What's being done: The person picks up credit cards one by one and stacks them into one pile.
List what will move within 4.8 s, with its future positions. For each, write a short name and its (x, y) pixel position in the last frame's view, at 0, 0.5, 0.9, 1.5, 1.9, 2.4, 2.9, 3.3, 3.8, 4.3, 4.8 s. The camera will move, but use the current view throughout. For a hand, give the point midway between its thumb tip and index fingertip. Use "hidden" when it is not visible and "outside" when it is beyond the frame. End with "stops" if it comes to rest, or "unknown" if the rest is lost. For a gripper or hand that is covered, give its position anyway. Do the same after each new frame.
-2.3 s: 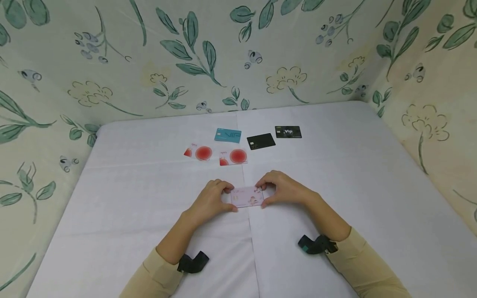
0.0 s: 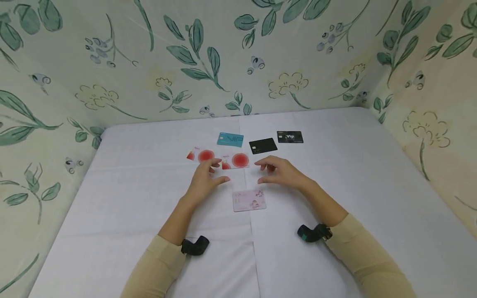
white card with red circles: (236, 161) (236, 161) (236, 161) (235, 160) (235, 161) (236, 164) (239, 166) (241, 168) (242, 172) (244, 179) (247, 184)
left hand: (229, 170) (228, 163) (227, 161) (228, 161) (229, 161) (230, 163) (233, 166) (235, 168) (235, 175) (236, 182) (239, 188)
right hand: (261, 174) (256, 164) (251, 159) (248, 160) (248, 161) (250, 164) (253, 166) (256, 168) (258, 174) (261, 179) (264, 185)

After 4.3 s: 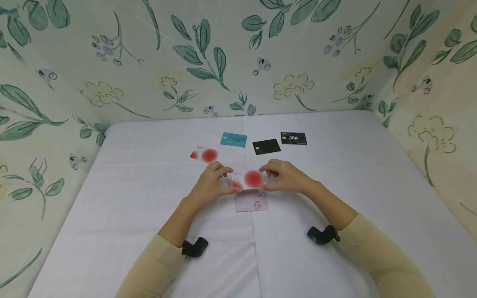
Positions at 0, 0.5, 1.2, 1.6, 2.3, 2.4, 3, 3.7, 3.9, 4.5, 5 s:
white card with red circles: (248, 180) (251, 185) (253, 193) (252, 195) (252, 199) stops
left hand: (239, 183) (242, 189) (244, 198) (244, 199) (244, 202) (244, 203) (243, 204) (243, 204) (243, 204) (242, 199) (243, 194)
right hand: (265, 181) (268, 187) (269, 195) (270, 198) (268, 202) (268, 202) (267, 203) (267, 202) (267, 201) (268, 195) (264, 191)

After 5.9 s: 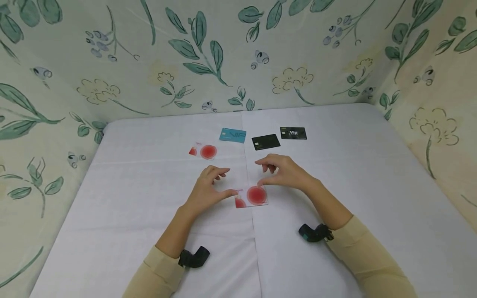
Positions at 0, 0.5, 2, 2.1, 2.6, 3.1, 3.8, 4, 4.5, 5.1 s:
left hand: (236, 182) (232, 177) (215, 163) (214, 162) (207, 158) (201, 154) (195, 150) (193, 150) (195, 150) (201, 148)
right hand: (262, 176) (257, 171) (240, 163) (239, 163) (234, 159) (232, 155) (227, 152) (225, 153) (222, 154) (220, 157)

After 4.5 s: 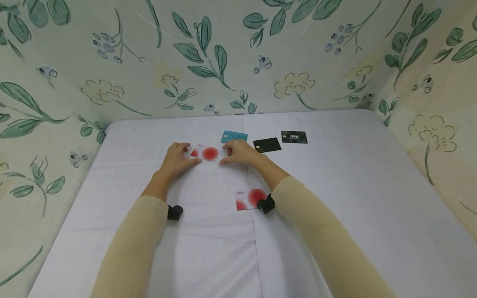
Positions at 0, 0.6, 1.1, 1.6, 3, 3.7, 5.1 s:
white card with red circles: (205, 153) (206, 153) (207, 153) (206, 153) (207, 151) (211, 151) (220, 154)
left hand: (197, 152) (203, 150) (203, 151) (202, 152) (204, 150) (208, 153) (217, 154)
right hand: (224, 156) (221, 160) (220, 161) (221, 158) (220, 152) (224, 152) (234, 154)

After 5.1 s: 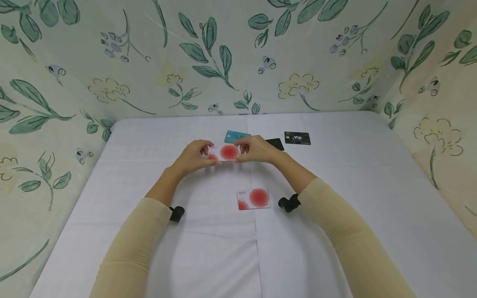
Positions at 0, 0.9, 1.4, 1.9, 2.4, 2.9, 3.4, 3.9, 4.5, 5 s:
white card with red circles: (223, 153) (229, 154) (232, 154) (237, 156) (241, 161) (247, 165) (252, 171) (255, 179) (254, 188) (254, 191)
left hand: (220, 154) (226, 156) (229, 156) (233, 159) (236, 164) (242, 168) (247, 174) (250, 183) (248, 192) (249, 195)
right hand: (237, 154) (244, 156) (248, 156) (252, 159) (259, 163) (266, 168) (272, 175) (273, 183) (272, 191) (272, 194)

